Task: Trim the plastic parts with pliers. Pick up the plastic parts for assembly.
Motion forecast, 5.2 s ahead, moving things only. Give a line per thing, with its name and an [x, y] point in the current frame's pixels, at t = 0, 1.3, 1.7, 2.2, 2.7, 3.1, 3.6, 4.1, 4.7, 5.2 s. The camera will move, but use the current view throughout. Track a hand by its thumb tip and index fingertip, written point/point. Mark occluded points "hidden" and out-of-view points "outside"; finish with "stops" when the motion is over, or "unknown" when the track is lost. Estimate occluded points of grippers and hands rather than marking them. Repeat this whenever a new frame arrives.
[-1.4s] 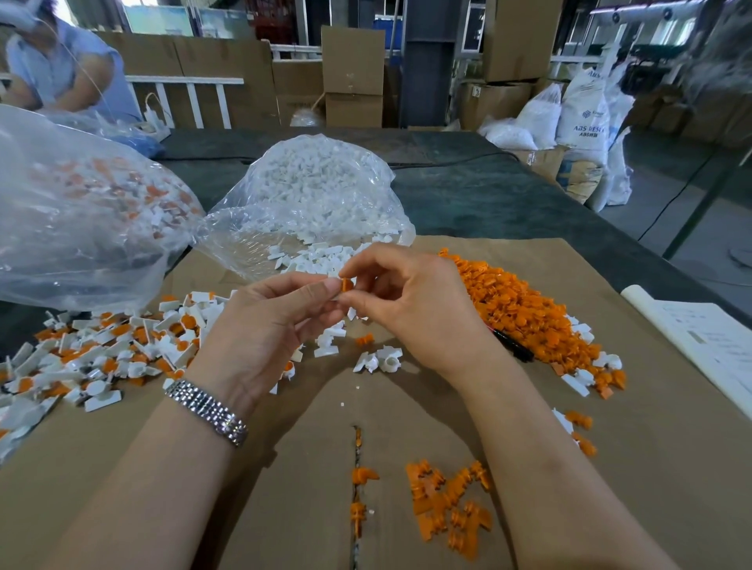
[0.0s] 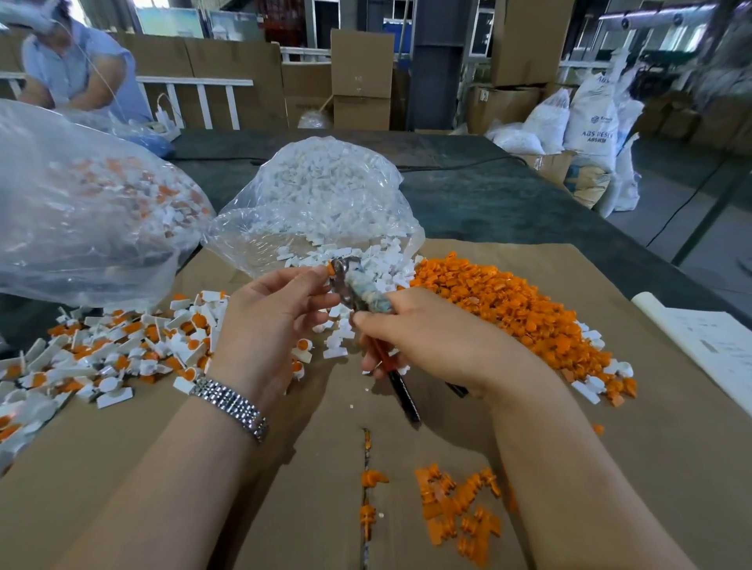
pliers with red and black handles: [382, 333] [462, 322] [465, 382] stops
white and orange plastic assembly: [328, 274] [348, 277] [357, 284] [363, 286] [347, 293] hidden hidden hidden hidden hidden
small white plastic part: hidden hidden hidden hidden hidden hidden [339, 311] [356, 293] stops
small orange plastic part: [374, 342] [374, 342] [374, 342] [374, 342] [374, 342] [375, 335] [384, 300] [368, 286] stops
left hand: [327, 269]/[325, 273] [334, 271]/[341, 275] [350, 282]/[348, 281] [359, 287]/[357, 284] [337, 288]/[341, 287] [300, 290]/[303, 279] [340, 309]/[350, 306] [349, 298]/[366, 283] [347, 294]/[364, 280] [343, 283]/[357, 284]
right hand: [358, 314]/[363, 340] [422, 321]/[453, 317] [358, 275]/[372, 304] [373, 280]/[391, 314] [401, 279]/[393, 286] [378, 330]/[365, 321] [381, 299]/[382, 292] [377, 280]/[373, 276] [360, 292]/[361, 278] [366, 293]/[364, 280]

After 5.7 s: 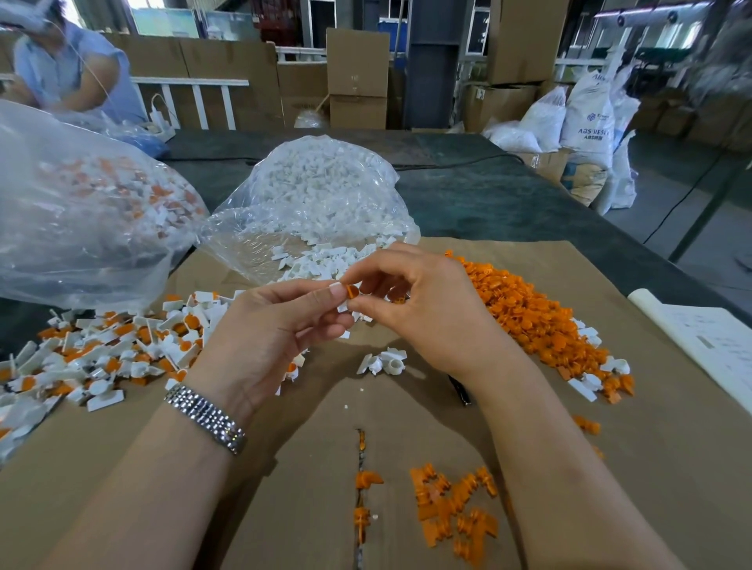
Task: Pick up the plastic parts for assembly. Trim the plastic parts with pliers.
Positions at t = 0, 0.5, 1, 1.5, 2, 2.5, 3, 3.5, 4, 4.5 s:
pliers with red and black handles: [458, 385] [458, 385] [453, 324] [376, 332] [370, 335] [371, 334] [418, 313] [448, 327] [460, 378] [460, 378]
small white plastic part: [342, 295] [341, 295] [323, 286] [310, 272] [309, 277] [304, 284] [312, 290] hidden hidden hidden
small orange plastic part: [351, 290] [351, 293] [332, 282] [317, 269] [315, 275] [311, 283] [318, 288] hidden hidden hidden
small white plastic part: hidden hidden hidden hidden hidden hidden [371, 364] [371, 364] [368, 347] [355, 307]
small orange plastic part: hidden hidden hidden hidden hidden hidden [431, 364] [431, 364] [430, 373] [396, 298]
left hand: [341, 294]/[347, 295] [343, 298]/[348, 294] [330, 286]/[326, 282] [316, 272]/[312, 270] [313, 279]/[310, 276] [309, 287]/[306, 285] [304, 281]/[310, 282] [386, 345]/[380, 335] [371, 344]/[371, 343] [355, 317]/[358, 298]
right hand: [351, 303]/[345, 283] [354, 308]/[351, 279] [421, 316]/[453, 330] [347, 314]/[368, 348] [337, 317]/[368, 351] [336, 319]/[368, 349] [376, 304]/[409, 328] [408, 327]/[444, 296] [430, 358]/[426, 339] [392, 302]/[388, 290]

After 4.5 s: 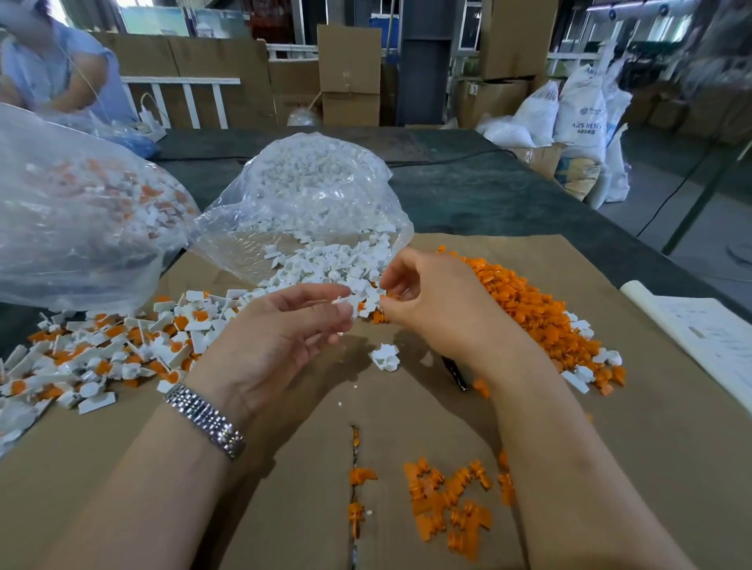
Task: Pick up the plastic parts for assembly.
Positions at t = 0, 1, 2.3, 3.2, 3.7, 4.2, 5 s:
small white plastic part: [347, 303] [355, 309] [335, 287] [338, 284] [329, 279] [328, 278] [323, 283]
small orange plastic part: [388, 294] [362, 304] [346, 277] [349, 279] [343, 285] [337, 280] [334, 287]
left hand: [347, 314]/[350, 295] [347, 309]/[356, 293] [334, 293]/[347, 272] [329, 278]/[342, 278] [333, 288]/[332, 292] [331, 290]/[326, 281] [331, 293]/[331, 295]
right hand: [384, 298]/[380, 286] [364, 299]/[357, 292] [357, 292]/[348, 266] [353, 291]/[346, 270] [345, 299]/[341, 281] [354, 279]/[346, 264] [350, 288]/[339, 274]

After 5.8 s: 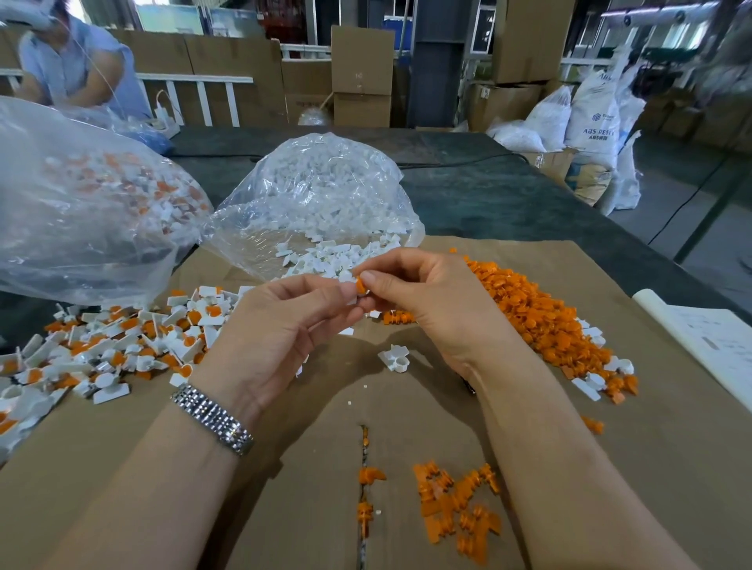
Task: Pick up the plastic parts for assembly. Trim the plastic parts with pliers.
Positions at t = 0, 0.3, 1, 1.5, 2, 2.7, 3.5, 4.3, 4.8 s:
pliers with red and black handles: [451, 334] [449, 325] [394, 335] [394, 339] [385, 344] [467, 319] hidden [531, 344] [531, 344]
small white plastic part: [349, 283] [340, 290] [332, 276] [333, 284] [329, 291] hidden hidden hidden hidden
small orange plastic part: [361, 287] [349, 288] [340, 273] [339, 280] [335, 288] hidden hidden hidden hidden
small white plastic part: hidden hidden hidden hidden hidden [396, 355] [376, 319] [363, 295] [356, 291]
small orange plastic part: hidden hidden hidden hidden hidden hidden [417, 316] [395, 273] [366, 284]
left hand: [353, 297]/[354, 298] [347, 296]/[345, 295] [335, 275]/[338, 277] [336, 289]/[337, 294] [330, 293]/[332, 301] [404, 344]/[408, 322] [377, 318]/[380, 314] [380, 308]/[367, 273] [374, 302]/[359, 270]
right hand: [367, 278]/[358, 276] [415, 301]/[447, 302] [380, 325]/[379, 338] [356, 315]/[380, 350] [346, 322]/[374, 358] [418, 318]/[457, 293] [421, 319]/[420, 317] [399, 273]/[395, 269] [373, 284]/[371, 285]

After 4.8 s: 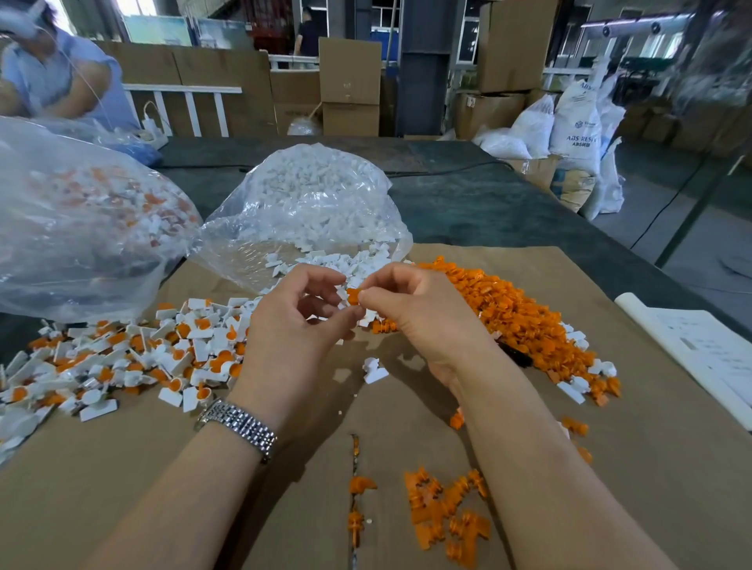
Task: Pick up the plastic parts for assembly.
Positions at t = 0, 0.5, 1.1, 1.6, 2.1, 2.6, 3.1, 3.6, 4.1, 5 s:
small white plastic part: [343, 302] [351, 298] [339, 292] [338, 297] [331, 287] [329, 292] [327, 287] [327, 286] [338, 288] [324, 281]
small orange plastic part: [354, 295] [359, 287] [349, 294] [348, 293] [343, 286] [340, 294] [338, 286] [338, 288] [347, 290] [336, 282]
left hand: [362, 312]/[346, 281] [345, 302]/[342, 277] [339, 313]/[346, 292] [331, 303]/[341, 288] [327, 295]/[336, 281] [332, 300]/[335, 295] [328, 294]/[331, 289] [331, 294]/[327, 288] [344, 298]/[342, 291] [332, 292]/[324, 288]
right hand: [361, 295]/[358, 296] [360, 294]/[362, 292] [355, 295]/[357, 297] [346, 292]/[355, 302] [338, 309]/[345, 281] [342, 307]/[342, 290] [339, 296]/[339, 280] [336, 300]/[341, 277] [356, 292]/[352, 285] [342, 294]/[340, 271]

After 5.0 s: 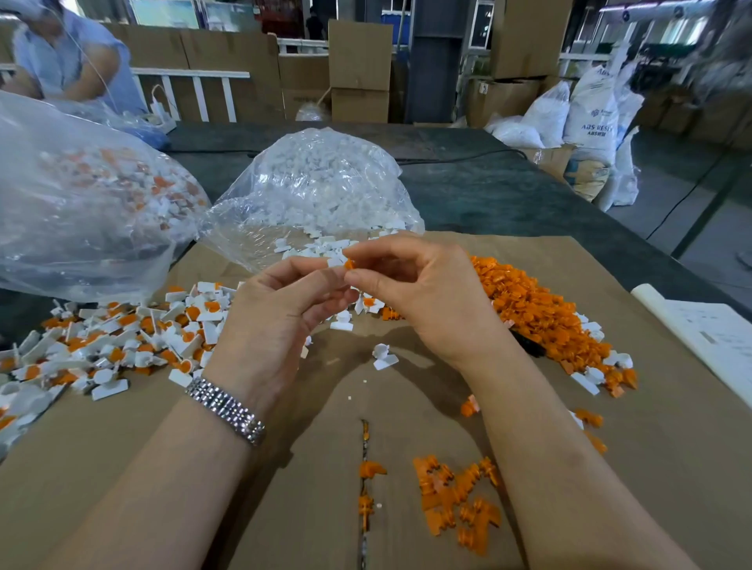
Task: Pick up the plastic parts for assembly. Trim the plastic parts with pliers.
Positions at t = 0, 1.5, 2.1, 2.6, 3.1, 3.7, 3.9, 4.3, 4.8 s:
pliers with red and black handles: [523, 343] [399, 318] [385, 324] [384, 330] [469, 313] [525, 329] stops
small white plastic part: [337, 263] [319, 266] [320, 270] [323, 275] hidden hidden hidden hidden hidden
small orange plastic part: [349, 264] [328, 258] [329, 267] [331, 273] hidden hidden hidden hidden hidden
small white plastic part: [384, 358] [384, 358] [384, 358] [384, 358] [384, 358] [383, 348] [373, 320] [358, 283] [363, 288]
small orange plastic part: hidden hidden hidden hidden hidden hidden hidden [387, 267] [371, 285]
left hand: [345, 275]/[336, 271] [324, 262]/[316, 257] [326, 270]/[318, 267] [324, 274]/[323, 276] [333, 293]/[339, 277] [375, 335]/[386, 329] [363, 315]/[376, 303] [351, 299]/[354, 277] [359, 299]/[364, 279]
right hand: [355, 277]/[353, 254] [386, 307]/[388, 332] [345, 299]/[372, 345] [342, 304]/[367, 343] [422, 306]/[460, 291] [422, 314]/[432, 304] [429, 307]/[426, 302] [389, 270]/[386, 254] [377, 279]/[375, 273]

